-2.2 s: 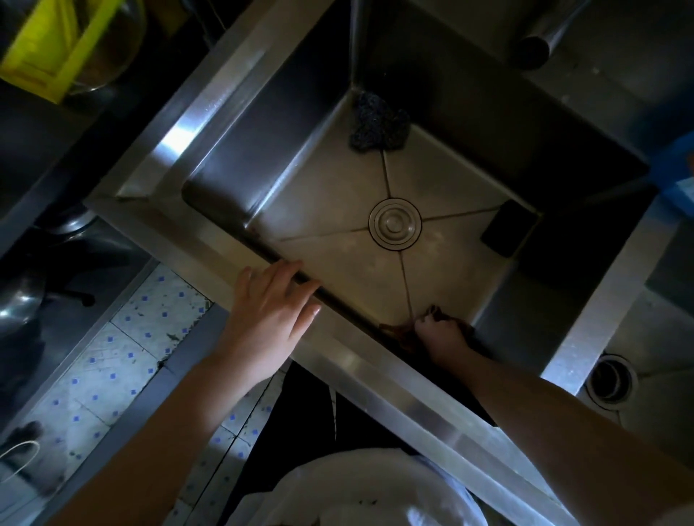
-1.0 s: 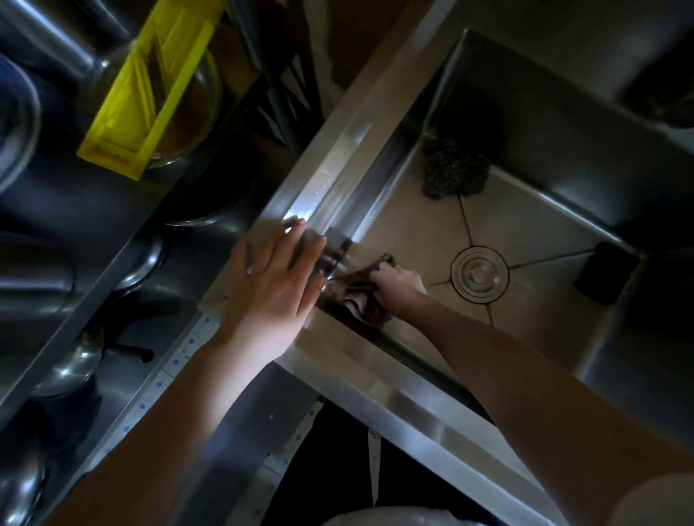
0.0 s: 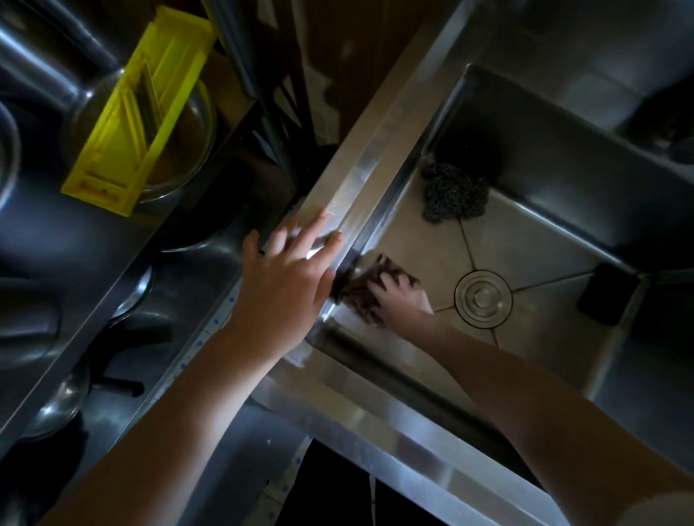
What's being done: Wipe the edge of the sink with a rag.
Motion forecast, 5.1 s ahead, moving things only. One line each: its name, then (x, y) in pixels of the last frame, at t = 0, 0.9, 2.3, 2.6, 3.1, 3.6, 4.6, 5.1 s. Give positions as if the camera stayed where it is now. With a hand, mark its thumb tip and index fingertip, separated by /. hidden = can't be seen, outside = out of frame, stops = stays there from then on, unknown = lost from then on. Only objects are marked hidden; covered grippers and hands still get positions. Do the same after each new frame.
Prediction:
brown rag: (371, 289) (387, 319) (473, 259) (536, 250) (471, 262) (538, 255) (554, 335) (507, 360)
left hand: (326, 267)/(333, 235) (326, 268)/(338, 234) (434, 263)/(449, 228) (494, 215)/(516, 179) (578, 161)/(611, 115) (621, 167)/(651, 123) (544, 283)/(567, 248) (493, 362)/(508, 326)
right hand: (376, 307)/(374, 282) (405, 335)/(387, 305) (475, 282)/(468, 270) (526, 268)/(528, 256) (470, 282)/(462, 267) (521, 274)/(516, 261) (561, 359)/(549, 337) (508, 379)/(500, 365)

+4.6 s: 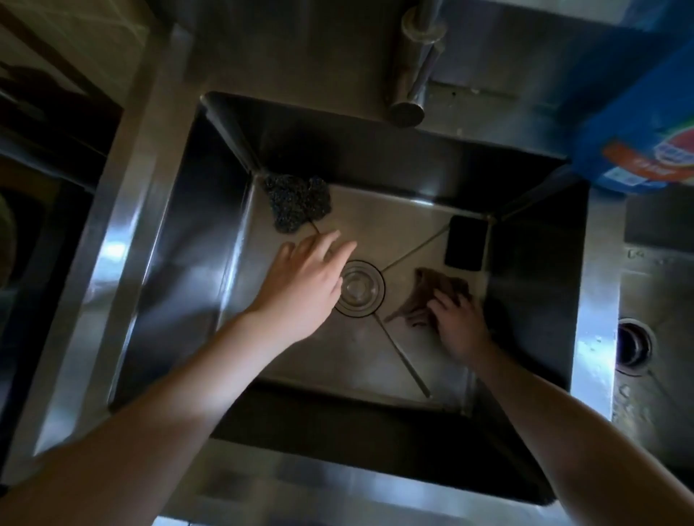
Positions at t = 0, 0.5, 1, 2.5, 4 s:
brown rag: (432, 298) (393, 338) (420, 344) (368, 377) (162, 416)
left hand: (338, 275)/(349, 235) (308, 367)/(318, 327) (269, 432)/(275, 394) (180, 466)/(183, 430) outside
right hand: (441, 319)/(430, 301) (396, 356)/(391, 345) (428, 357)/(422, 350) (384, 385)/(376, 381) (204, 365)/(185, 369)

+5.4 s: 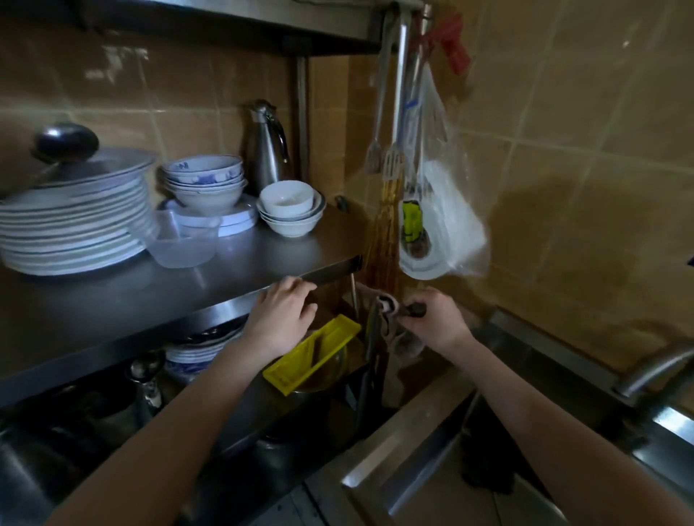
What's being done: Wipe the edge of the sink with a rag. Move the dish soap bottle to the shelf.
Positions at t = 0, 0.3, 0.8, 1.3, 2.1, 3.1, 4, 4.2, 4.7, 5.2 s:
brown rag: (395, 322) (338, 278) (297, 248) (289, 250) (297, 251) stops
left hand: (314, 304)/(313, 286) (264, 275)/(265, 259) (243, 254)/(246, 240) (259, 251)/(263, 238) (365, 289)/(373, 274) (686, 473)/outside outside outside outside outside
right hand: (401, 318)/(401, 313) (343, 272)/(343, 264) (302, 245)/(299, 240) (306, 245)/(304, 234) (454, 336)/(453, 319) outside outside outside outside outside

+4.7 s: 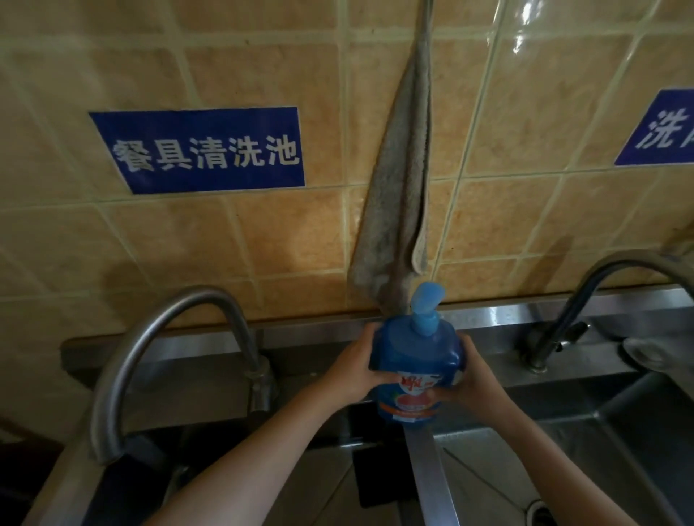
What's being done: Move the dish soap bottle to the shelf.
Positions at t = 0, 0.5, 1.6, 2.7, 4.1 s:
blue dish soap bottle: (415, 367) (395, 397) hidden hidden hidden
left hand: (404, 376)/(390, 326) (381, 398)/(360, 321) unknown
right hand: (429, 397)/(440, 341) (412, 435)/(428, 333) unknown

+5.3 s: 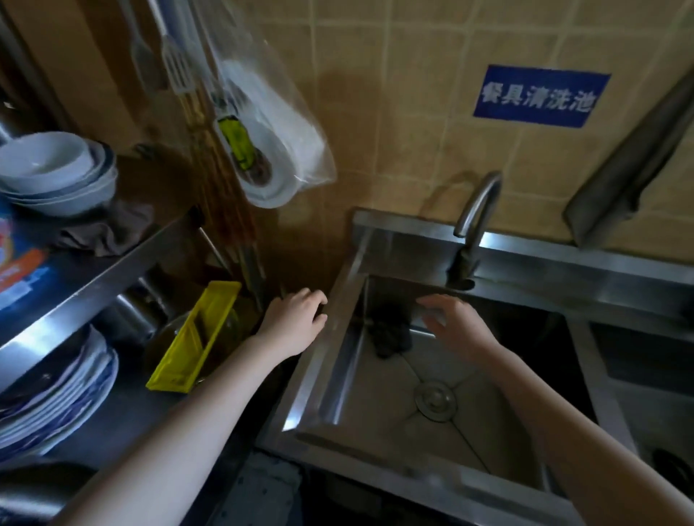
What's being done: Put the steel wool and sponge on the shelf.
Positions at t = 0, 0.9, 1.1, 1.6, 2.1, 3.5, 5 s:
steel wool scrubber: (389, 335) (389, 335) (389, 335) (396, 338) (399, 354) (424, 343) (174, 301)
dark rectangular sponge: hidden (511, 370) (511, 370) (511, 370) (511, 370) (493, 363) (283, 264)
left hand: (328, 309)/(326, 297) (402, 339)/(399, 329) (400, 341)/(398, 329) (396, 348)/(397, 325) (403, 362)/(402, 341) (429, 350)/(425, 330) (182, 307)/(162, 277)
right hand: (425, 318)/(416, 300) (464, 354)/(457, 343) (462, 355)/(456, 344) (449, 354)/(443, 346) (458, 368)/(451, 360) (486, 376)/(495, 360) (285, 282)/(282, 258)

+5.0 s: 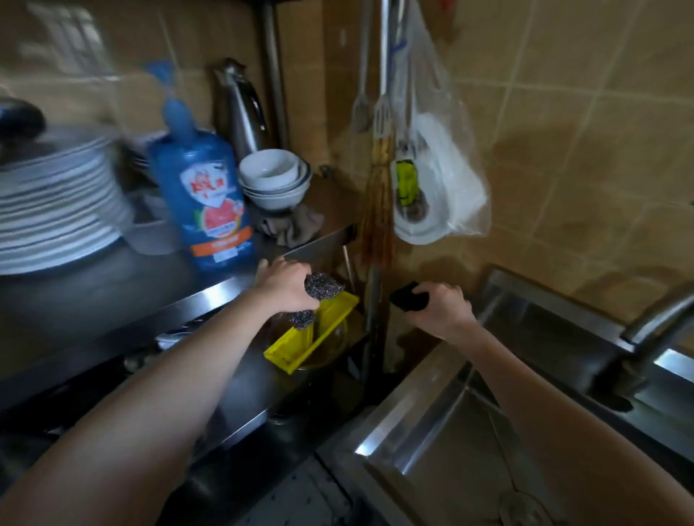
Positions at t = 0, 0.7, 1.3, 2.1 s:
steel wool scrubber: (312, 295) (104, 297) (30, 314) (15, 323)
dark rectangular sponge: (410, 297) (226, 269) (162, 282) (107, 282)
left hand: (318, 302)/(311, 273) (121, 305)/(102, 285) (52, 318)/(23, 307) (33, 322)/outside
right hand: (406, 315)/(410, 291) (220, 288)/(231, 266) (167, 298)/(171, 280) (113, 299)/(122, 273)

